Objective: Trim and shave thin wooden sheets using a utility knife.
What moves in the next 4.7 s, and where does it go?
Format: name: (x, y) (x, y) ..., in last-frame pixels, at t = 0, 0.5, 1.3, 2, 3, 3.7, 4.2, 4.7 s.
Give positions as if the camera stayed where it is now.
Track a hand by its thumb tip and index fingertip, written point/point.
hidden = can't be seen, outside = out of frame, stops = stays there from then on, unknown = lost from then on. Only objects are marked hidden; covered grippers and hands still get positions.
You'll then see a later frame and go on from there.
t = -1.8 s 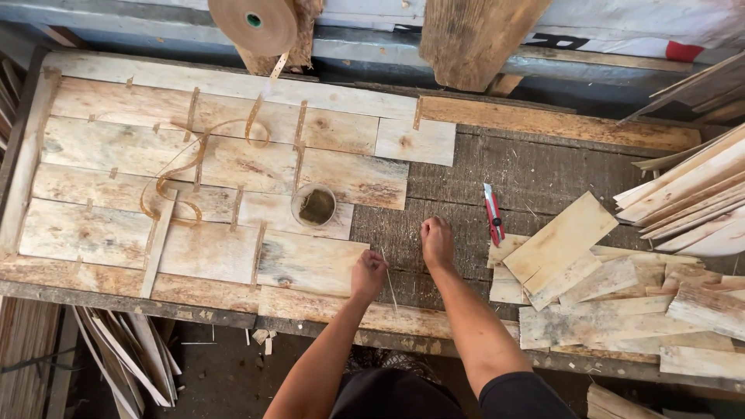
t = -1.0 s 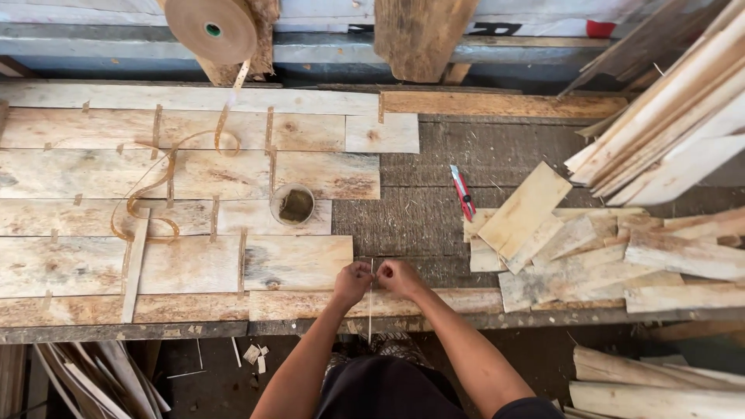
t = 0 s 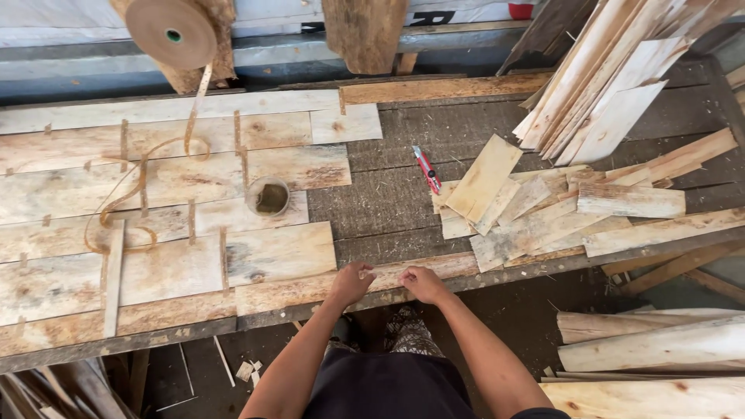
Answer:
short yellowish veneer sheet: (484, 178) (484, 178) (484, 178) (480, 188) (473, 237) (479, 250) stops
long pale veneer strip: (524, 179) (524, 179) (524, 179) (524, 179) (524, 179) (512, 183) (510, 184) (494, 181)
left hand: (374, 275)/(370, 267) (421, 243)/(412, 235) (450, 210)/(430, 200) (453, 217)/(445, 220) (433, 212)/(427, 213) (432, 213)/(420, 213) (429, 202)/(422, 209) (427, 200)/(424, 203)
right hand: (400, 281)/(402, 279) (462, 231)/(462, 224) (493, 211)/(518, 197) (498, 216)/(500, 209) (505, 215)/(514, 217) (495, 187)/(494, 170) (497, 174)/(499, 175) (491, 165)/(490, 165)

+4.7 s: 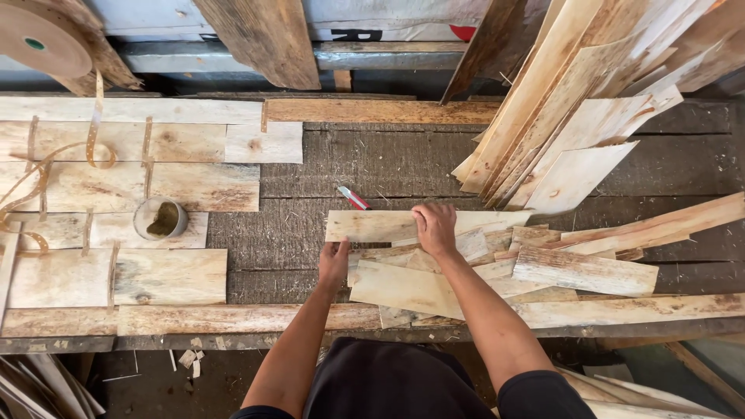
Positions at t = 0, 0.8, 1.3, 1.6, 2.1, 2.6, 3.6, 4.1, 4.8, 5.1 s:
long pale veneer strip: (426, 226) (392, 224) (370, 220) (389, 231) (445, 252) (451, 261) stops
wide veneer sheet with split edge: (591, 126) (591, 126) (591, 126) (591, 126) (591, 126) (591, 126) (593, 130) (574, 145) (408, 168) (374, 177)
left hand: (346, 239)/(347, 240) (311, 239)/(318, 239) (279, 243)/(286, 239) (294, 243)/(301, 243) (348, 249)/(343, 236) (461, 224)/(456, 214) (541, 192)/(532, 187) (531, 195)/(529, 198) (401, 212)/(406, 215) (369, 217)/(374, 219)
right hand: (414, 212)/(414, 212) (394, 249)/(406, 210) (382, 247)/(388, 210) (408, 238)/(383, 215) (427, 282)/(441, 233) (510, 222)/(537, 200) (544, 194)/(586, 178) (557, 196)/(591, 181) (501, 209)/(520, 195) (434, 217)/(433, 212)

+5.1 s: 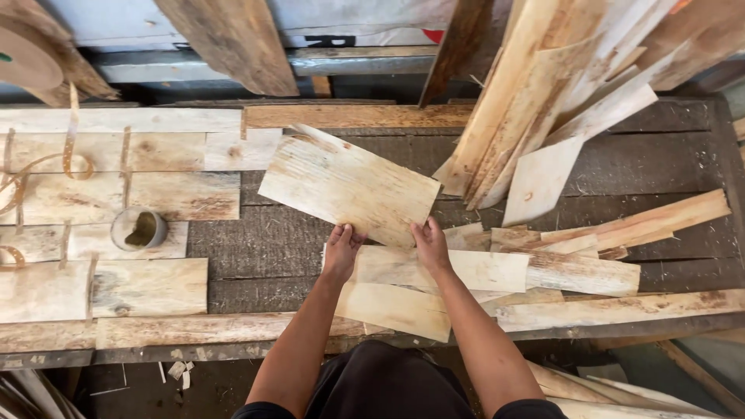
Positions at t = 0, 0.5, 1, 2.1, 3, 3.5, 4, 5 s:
wide veneer sheet with split edge: (349, 186) (309, 215) (310, 197) (320, 213) (316, 175) (316, 220) (346, 180) (353, 152)
left hand: (348, 224)/(353, 226) (278, 234)/(282, 235) (282, 226)/(286, 224) (300, 193)/(298, 209) (295, 190)/(300, 187) (310, 189)/(312, 201) (282, 177)/(261, 163) (299, 187)/(285, 173)
right hand: (413, 224)/(412, 219) (385, 231)/(380, 229) (383, 235)/(384, 228) (359, 223)/(358, 224) (401, 194)/(391, 199) (387, 188)/(399, 179) (417, 184)/(420, 181) (418, 160)/(425, 151)

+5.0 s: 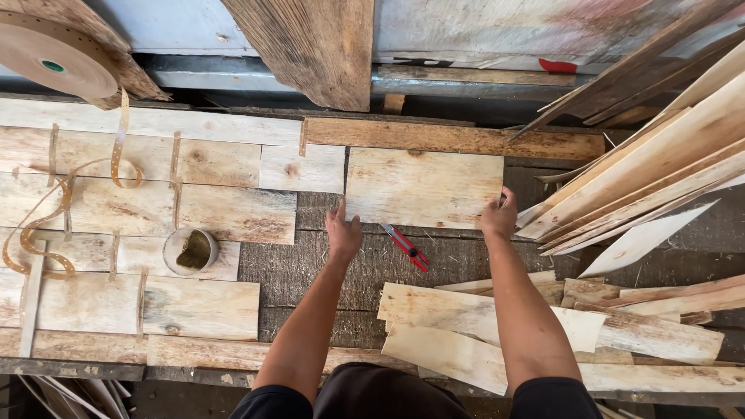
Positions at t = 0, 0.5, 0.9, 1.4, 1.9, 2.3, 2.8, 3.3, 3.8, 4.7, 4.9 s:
left hand: (357, 218)/(341, 200) (356, 219)/(342, 202) (352, 220)/(342, 201) (356, 220)/(348, 198) (367, 228)/(349, 198) (375, 223)/(352, 197) (381, 221)/(374, 195) (388, 221)/(381, 195) (384, 223)/(381, 195) (365, 230)/(381, 198) (364, 231)/(382, 198)
right hand: (493, 200)/(502, 189) (482, 201)/(505, 183) (475, 202)/(509, 177) (462, 203)/(501, 178) (459, 204)/(497, 177) (458, 204)/(490, 180) (459, 205)/(486, 183) (459, 204)/(485, 182) (459, 205)/(486, 184) (395, 267)/(405, 246) (405, 263)/(412, 241)

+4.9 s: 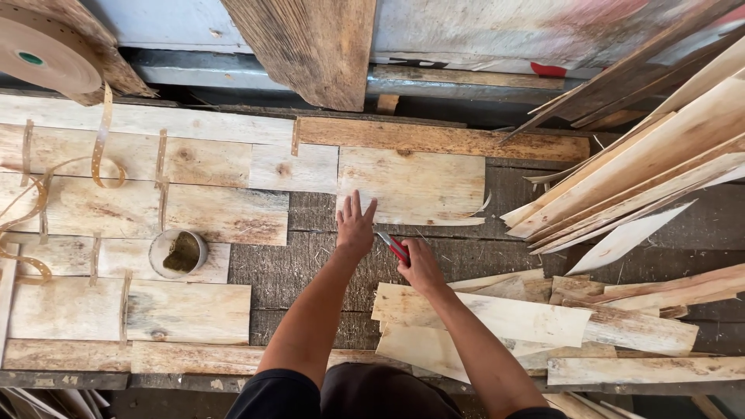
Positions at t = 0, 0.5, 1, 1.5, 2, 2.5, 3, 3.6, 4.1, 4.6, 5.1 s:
red utility knife: (395, 247) (417, 242) (439, 272) (444, 308) (484, 306) (461, 303) (426, 318) (414, 268) (407, 218) (402, 199) (409, 183)
long pale veneer strip: (482, 314) (482, 314) (482, 314) (480, 316) (476, 315) (457, 300) (414, 290) (369, 273) (375, 244) (373, 226) (367, 231)
left hand: (357, 231)/(375, 197) (366, 222)/(375, 198) (393, 265)/(389, 249) (393, 297)/(393, 284) (385, 287)/(383, 282) (403, 288)/(383, 290) (374, 284)/(363, 276) (332, 257)/(321, 255) (338, 226)/(325, 218) (376, 261)/(370, 199) (363, 256)/(366, 202)
right hand: (398, 263)/(405, 241) (420, 255)/(427, 238) (437, 285)/(445, 271) (446, 320)/(457, 298) (488, 317)/(495, 297) (471, 314)/(482, 311) (424, 333)/(438, 320) (414, 274)/(419, 254) (401, 226)/(415, 226) (398, 207)/(411, 210) (415, 190)/(417, 186)

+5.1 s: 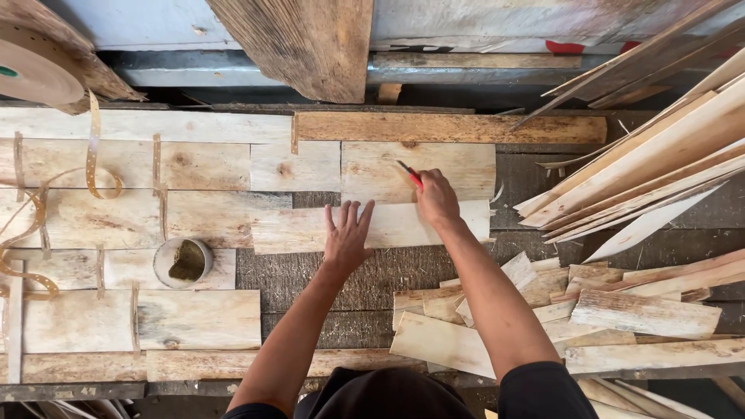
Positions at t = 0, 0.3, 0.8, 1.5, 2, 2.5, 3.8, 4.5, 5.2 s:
red utility knife: (412, 176) (396, 183) stops
long pale veneer strip: (371, 227) (378, 228) (378, 229) (373, 222) (366, 215) (373, 214) (390, 213) stops
left hand: (368, 253)/(369, 199) (374, 257)/(373, 202) (376, 258)/(372, 203) (371, 247)/(363, 196) (365, 242)/(360, 190) (369, 242)/(368, 189) (386, 241)/(387, 193) stops
right hand: (418, 183)/(421, 179) (403, 193)/(404, 173) (399, 195)/(401, 176) stops

